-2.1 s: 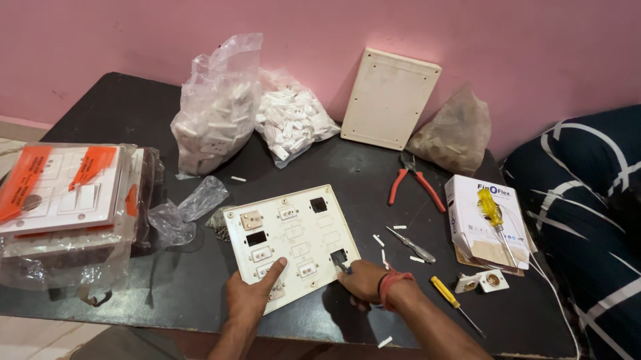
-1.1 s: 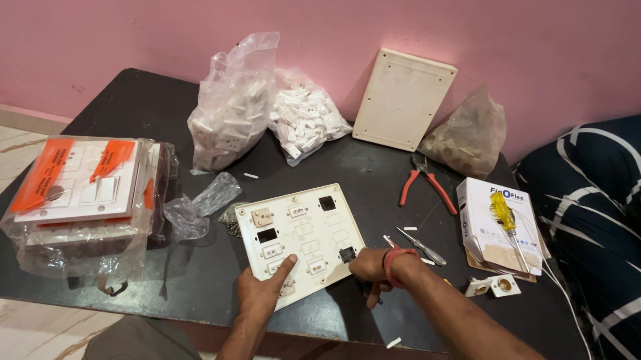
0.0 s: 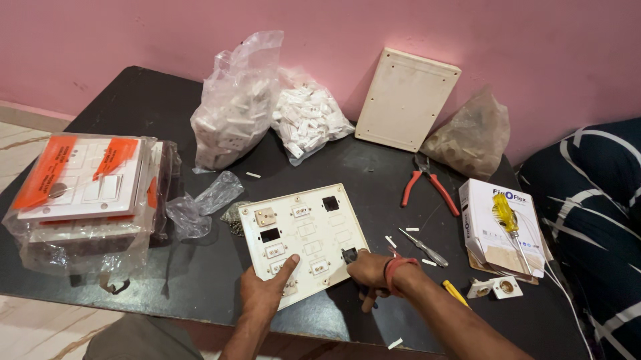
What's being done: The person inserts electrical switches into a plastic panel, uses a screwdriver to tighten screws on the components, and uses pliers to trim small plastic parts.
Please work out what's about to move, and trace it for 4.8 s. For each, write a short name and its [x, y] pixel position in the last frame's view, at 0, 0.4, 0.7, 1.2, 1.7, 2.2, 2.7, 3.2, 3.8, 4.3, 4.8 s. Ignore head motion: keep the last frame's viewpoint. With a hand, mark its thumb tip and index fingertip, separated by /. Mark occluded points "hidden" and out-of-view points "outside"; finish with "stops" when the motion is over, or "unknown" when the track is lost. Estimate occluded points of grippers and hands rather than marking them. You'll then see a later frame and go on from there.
right hand: [357, 271]/[359, 265] [354, 270]/[359, 265] [353, 272]/[359, 263] [354, 276]/[361, 258] [348, 276]/[356, 264] [356, 282]/[362, 282] [353, 280]/[358, 270] [356, 277]/[359, 260] [359, 282]/[362, 262] [357, 281]/[366, 261] [358, 285]/[362, 269]

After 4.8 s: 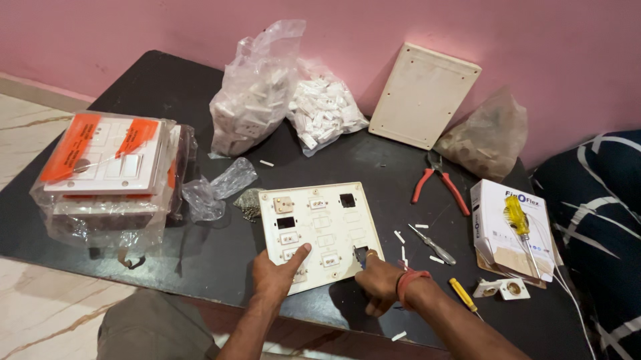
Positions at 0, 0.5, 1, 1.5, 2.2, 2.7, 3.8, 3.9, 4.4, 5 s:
blue-handled cutting pliers: [362, 262] [361, 265] [363, 266] [367, 266] [374, 277] [378, 269] [385, 278] [386, 278] [386, 269] [388, 288]
right hand: [365, 278]/[370, 263] [363, 280]/[367, 266] [369, 281]/[370, 264] [368, 278]/[374, 259] [378, 288]/[372, 280] [386, 287]/[393, 297] [393, 282]/[393, 291] [392, 281]/[393, 289] [390, 281]/[393, 295] [394, 295]/[398, 306]

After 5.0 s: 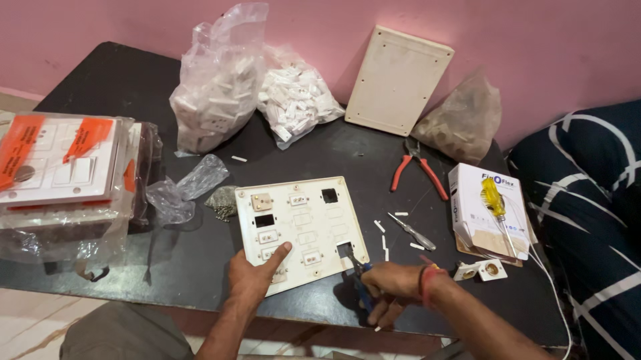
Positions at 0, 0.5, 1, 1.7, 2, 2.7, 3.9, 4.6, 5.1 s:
white switchboard panel with cutouts: [299, 235] [299, 235] [298, 238] [300, 236] [318, 238] [316, 226] [307, 249] [316, 253] [313, 252]
blue-handled cutting pliers: [363, 280] [378, 238] [384, 241] stops
white bulb holder with brass socket: [466, 270] [466, 270] [466, 270] [466, 270] [466, 270] hidden [456, 267] [327, 218] [278, 218]
left hand: [288, 249]/[276, 248] [285, 250]/[273, 249] [284, 253]/[271, 253] [282, 250]/[273, 251] [283, 253]/[280, 247] [310, 249]/[306, 232] [256, 233]/[277, 236] [270, 240]/[274, 227] [268, 239]/[272, 225]
right hand: [371, 285]/[376, 295] [365, 249]/[376, 225] [346, 240]/[346, 239] [378, 262]/[379, 258] [374, 244]/[369, 230] [410, 227]/[420, 212] [448, 262]/[455, 249] [316, 238]/[319, 199] [276, 236]/[267, 197]

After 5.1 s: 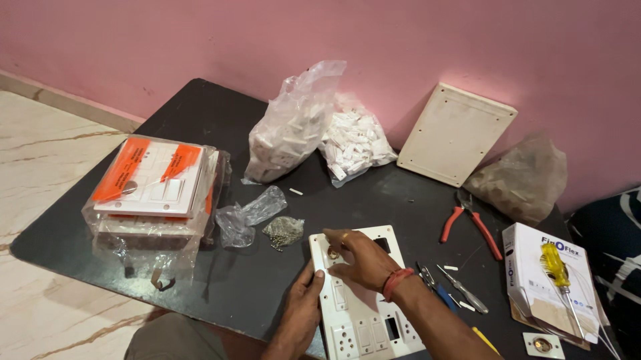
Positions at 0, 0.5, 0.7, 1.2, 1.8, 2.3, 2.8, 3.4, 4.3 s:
left hand: [321, 272]/[325, 258] [321, 273]/[324, 261] [319, 274]/[324, 261] [319, 274]/[324, 263] [312, 274]/[310, 271] [282, 260]/[268, 247] [279, 255]/[275, 253] [293, 306]/[297, 300] [293, 288]/[295, 297]
right hand: [332, 271]/[327, 232] [493, 298]/[499, 286] [519, 335]/[526, 327] [326, 333]/[344, 286] [332, 341]/[343, 295] [337, 345]/[351, 311] [368, 359]/[378, 335] [306, 315]/[305, 300] [305, 298]/[303, 294]

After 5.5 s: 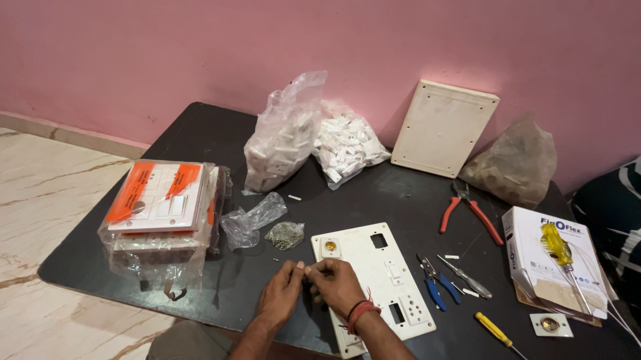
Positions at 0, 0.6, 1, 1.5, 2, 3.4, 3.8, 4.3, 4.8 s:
left hand: [300, 264]/[297, 280] [300, 264]/[295, 278] [299, 265]/[294, 279] [299, 264]/[294, 277] [300, 266]/[295, 277] [302, 264]/[296, 280] [303, 263]/[297, 278] [300, 267]/[293, 280] [285, 270]/[279, 274]
right hand: [306, 270]/[308, 276] [306, 270]/[308, 275] [306, 270]/[307, 274] [305, 272]/[307, 273] [307, 273]/[309, 273] [307, 271]/[308, 273] [310, 272]/[313, 268] [311, 280]/[311, 271] [314, 286]/[316, 279]

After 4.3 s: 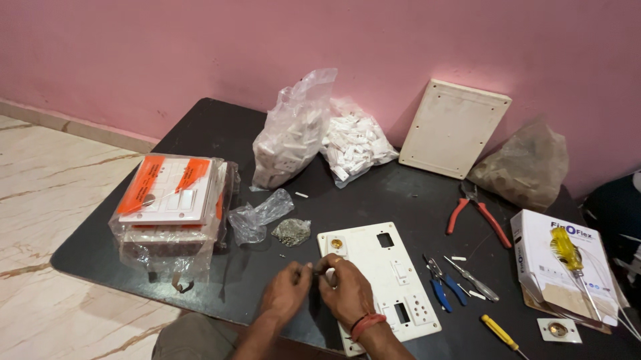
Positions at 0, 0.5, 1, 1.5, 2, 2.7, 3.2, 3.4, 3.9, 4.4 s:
left hand: [309, 266]/[301, 278] [294, 268]/[288, 272] [281, 264]/[306, 271] [299, 287]/[303, 289] [294, 284]/[293, 294] [298, 280]/[296, 298] [298, 281]/[298, 293] [294, 278]/[292, 298] [298, 280]/[294, 291] [299, 277]/[299, 299]
right hand: [320, 279]/[321, 270] [323, 284]/[325, 277] [307, 298]/[304, 287] [311, 291]/[313, 289] [307, 294]/[310, 292] stops

